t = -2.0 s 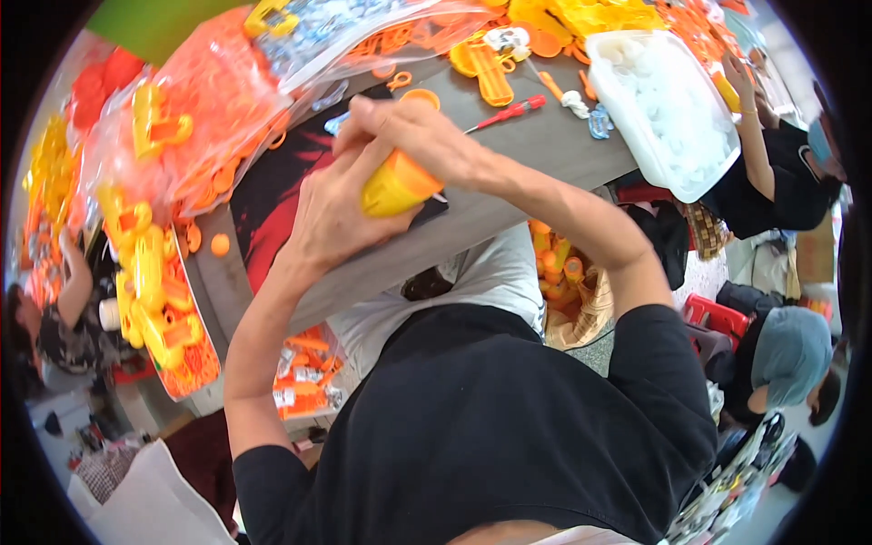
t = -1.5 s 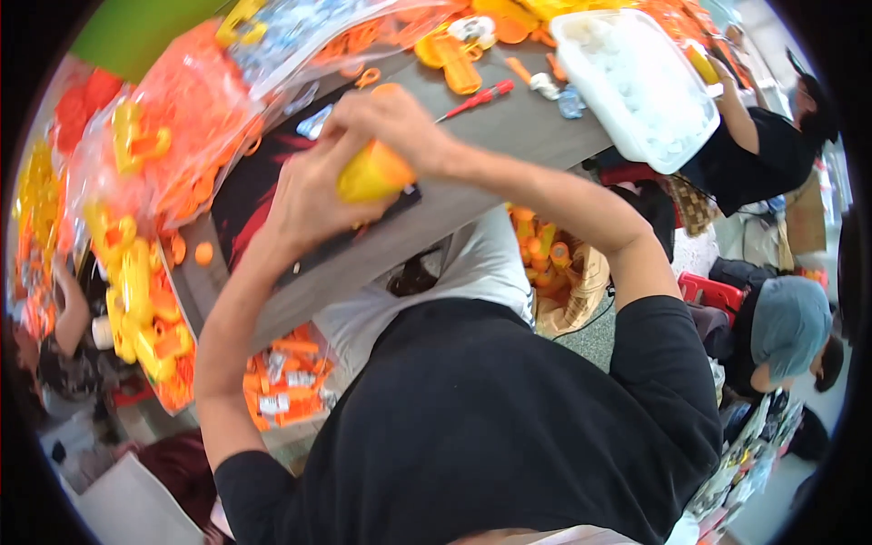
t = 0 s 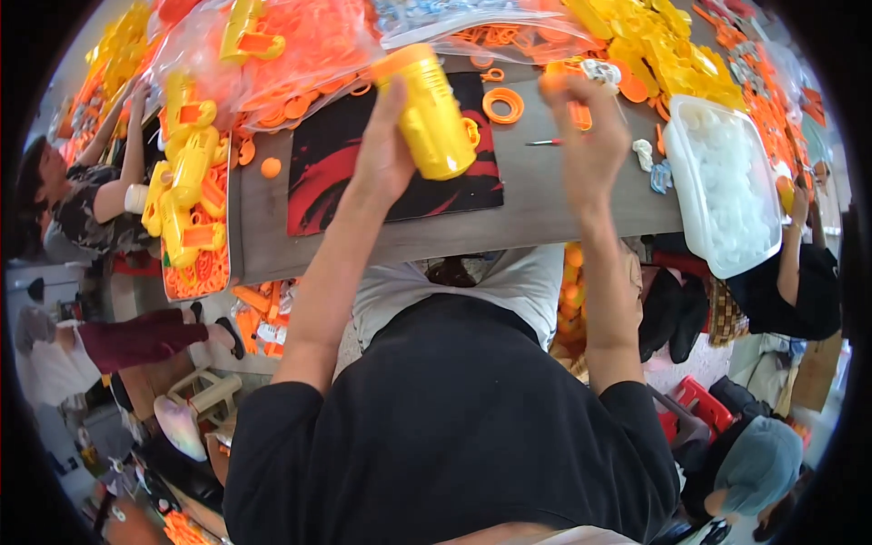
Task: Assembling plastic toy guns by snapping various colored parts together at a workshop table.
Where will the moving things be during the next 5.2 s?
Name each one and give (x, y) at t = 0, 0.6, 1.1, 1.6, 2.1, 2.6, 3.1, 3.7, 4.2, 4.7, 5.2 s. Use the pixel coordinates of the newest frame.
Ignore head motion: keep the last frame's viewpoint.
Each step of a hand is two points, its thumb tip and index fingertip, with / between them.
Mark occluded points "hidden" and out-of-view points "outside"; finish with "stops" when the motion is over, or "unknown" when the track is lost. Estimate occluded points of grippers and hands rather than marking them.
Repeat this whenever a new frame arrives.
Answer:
yellow toy gun: (429, 116) (421, 113) (447, 110) (446, 131) (449, 141) (466, 179) (373, 209) (282, 226) (402, 179) (458, 187) (446, 191)
orange muzzle ring: (399, 60) (384, 69) (400, 73) hidden hidden hidden hidden (305, 281) (382, 256) (424, 262) (425, 128)
orange dome cap: hidden hidden hidden hidden (467, 121) (490, 170) (382, 196) (267, 212) (395, 142) (454, 146) (456, 252)
small orange end cap: (271, 168) (271, 168) (271, 168) (271, 168) (271, 168) (271, 168) (271, 168) (323, 160) (485, 153) (539, 182) hidden
left hand: (386, 80)/(423, 72) (448, 115)/(410, 75) (411, 149)/(374, 85) (454, 166)/(426, 108) (473, 166)/(448, 107) (477, 203)/(481, 136) (396, 237)/(349, 177) (300, 234)/(244, 208) (415, 196)/(384, 128) (473, 203)/(449, 129) (427, 148)/(435, 132)
right hand: (560, 94)/(570, 79) (460, 141)/(474, 103) (442, 161)/(461, 105) (638, 71)/(643, 70) (490, 141)/(482, 118) (458, 111)/(452, 123) (330, 131)/(342, 135) (318, 161)/(304, 145) (446, 99)/(417, 119) (518, 113)/(476, 135) (504, 196)/(511, 196)

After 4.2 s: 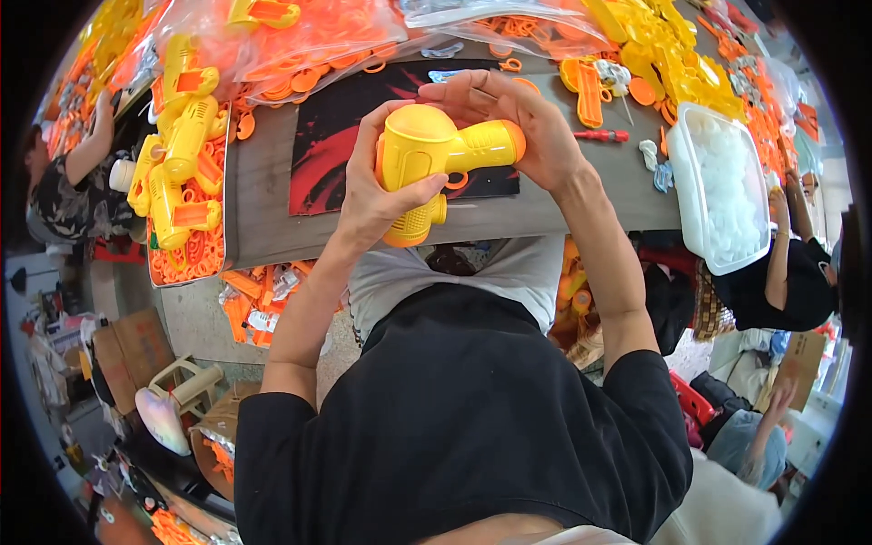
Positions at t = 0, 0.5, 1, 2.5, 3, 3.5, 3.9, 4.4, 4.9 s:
yellow toy gun: (429, 161) (486, 173) (468, 177) (425, 155) stops
orange muzzle ring: (403, 241) (449, 248) (450, 111) hidden hidden hidden hidden hidden hidden
orange dome cap: (420, 123) (480, 132) (473, 240) (391, 186) stops
small orange end cap: (516, 142) (564, 175) hidden (453, 204) stops
small orange ring: hidden hidden hidden (506, 43) (514, 43) (523, 42) (530, 42) (545, 58) (574, 80)
left hand: (443, 180)/(411, 107) (501, 191)/(478, 114) (454, 131)/(457, 116) (509, 58)/(500, 37) (525, 64)/(527, 43) (542, 53)/(532, 43) (533, 25)/(528, 51) (544, 44)/(546, 70) (482, 46)/(471, 22)
right hand: (484, 83)/(451, 100) (552, 106)/(505, 124) (526, 186)/(531, 187) (512, 48)/(507, 49) (534, 51)/(529, 52) (544, 41)/(524, 45) (543, 45)/(535, 38) (540, 62)/(550, 52) (592, 80)/(574, 68)

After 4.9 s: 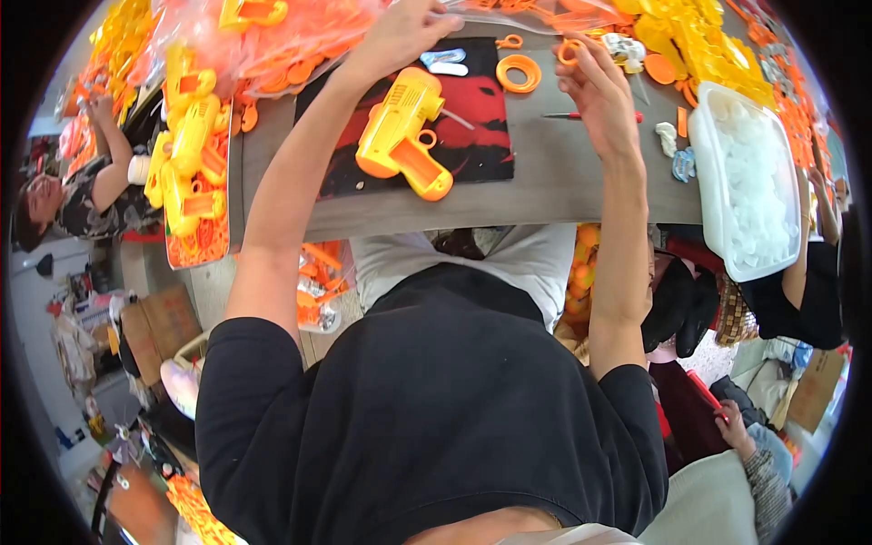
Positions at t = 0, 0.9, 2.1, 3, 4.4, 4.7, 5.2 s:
yellow toy gun: (402, 129) (383, 131) (408, 122) (438, 127) (442, 136) stops
orange muzzle ring: hidden (365, 66) (388, 74) (475, 118) (499, 120) stops
orange dome cap: (375, 168) (366, 197) hidden (362, 131) (387, 138) stops
small orange end cap: (440, 188) (452, 186) (455, 201) (393, 200) (416, 207) stops
small orange ring: (570, 52) (479, 117) (420, 112) (457, 149) (480, 152) stops
left hand: (462, 23)/outside (396, 115)/(372, 81) (433, 115)/(404, 68) (469, 159)/(467, 83) (418, 128)/(419, 112) (393, 84)/(386, 67) (440, 47)/(452, 38)
right hand: (589, 51)/(570, 39) (480, 128)/(476, 95) (427, 108)/(439, 90) (533, 21)/(533, 14) (458, 45)/(474, 41) (457, 55)/(473, 49) (459, 44)/(451, 39)

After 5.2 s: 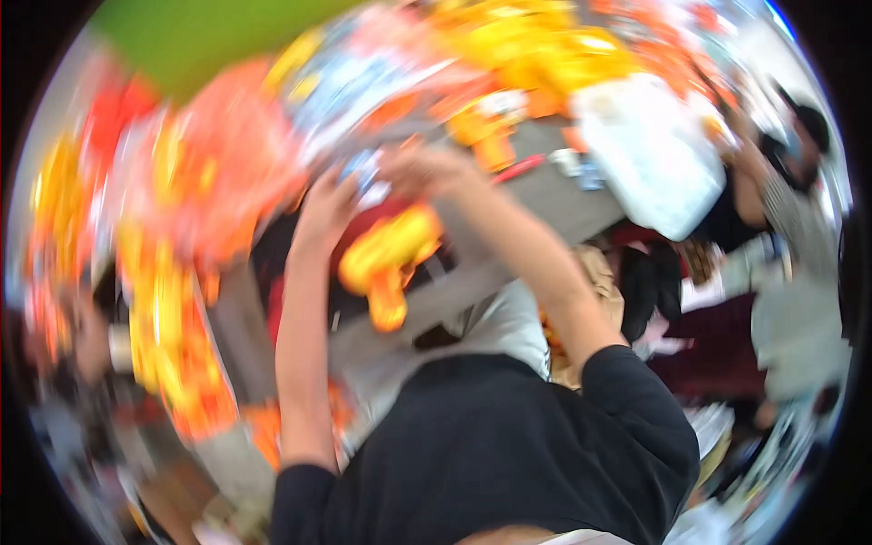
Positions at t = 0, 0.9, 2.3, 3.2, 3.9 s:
blue logo sticker: hidden hidden (389, 155) (513, 193) (528, 284)
left hand: (356, 179)/(363, 166) (341, 175)/(340, 166) (383, 168)/(381, 171) (494, 202)/(493, 189) (510, 299)/(513, 284)
right hand: (370, 170)/(361, 167) (357, 172)/(359, 165) (407, 161)/(414, 159) (533, 195)/(526, 199) (541, 278)/(533, 281)

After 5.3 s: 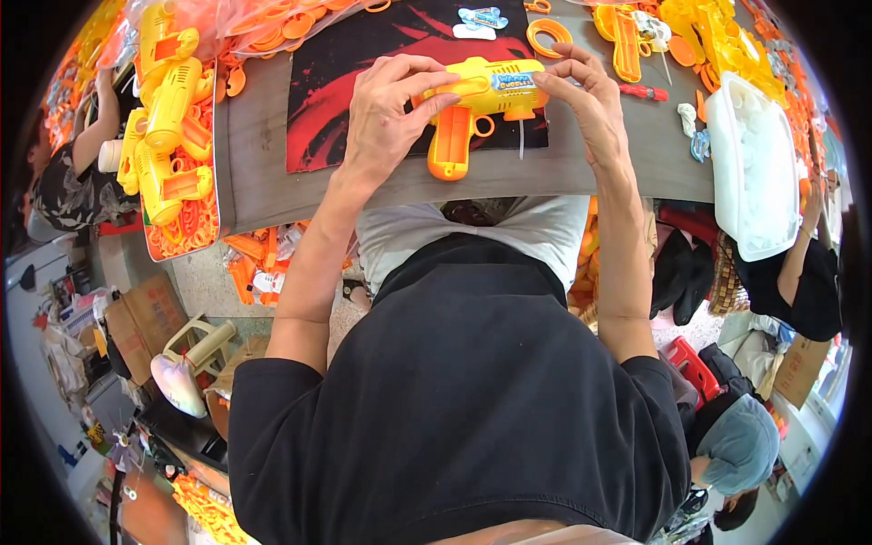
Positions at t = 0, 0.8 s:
yellow toy gun: (477, 95) (460, 106)
blue logo sticker: (514, 82) (468, 86)
right hand: (536, 79)/(543, 82) (490, 110)/(459, 88)

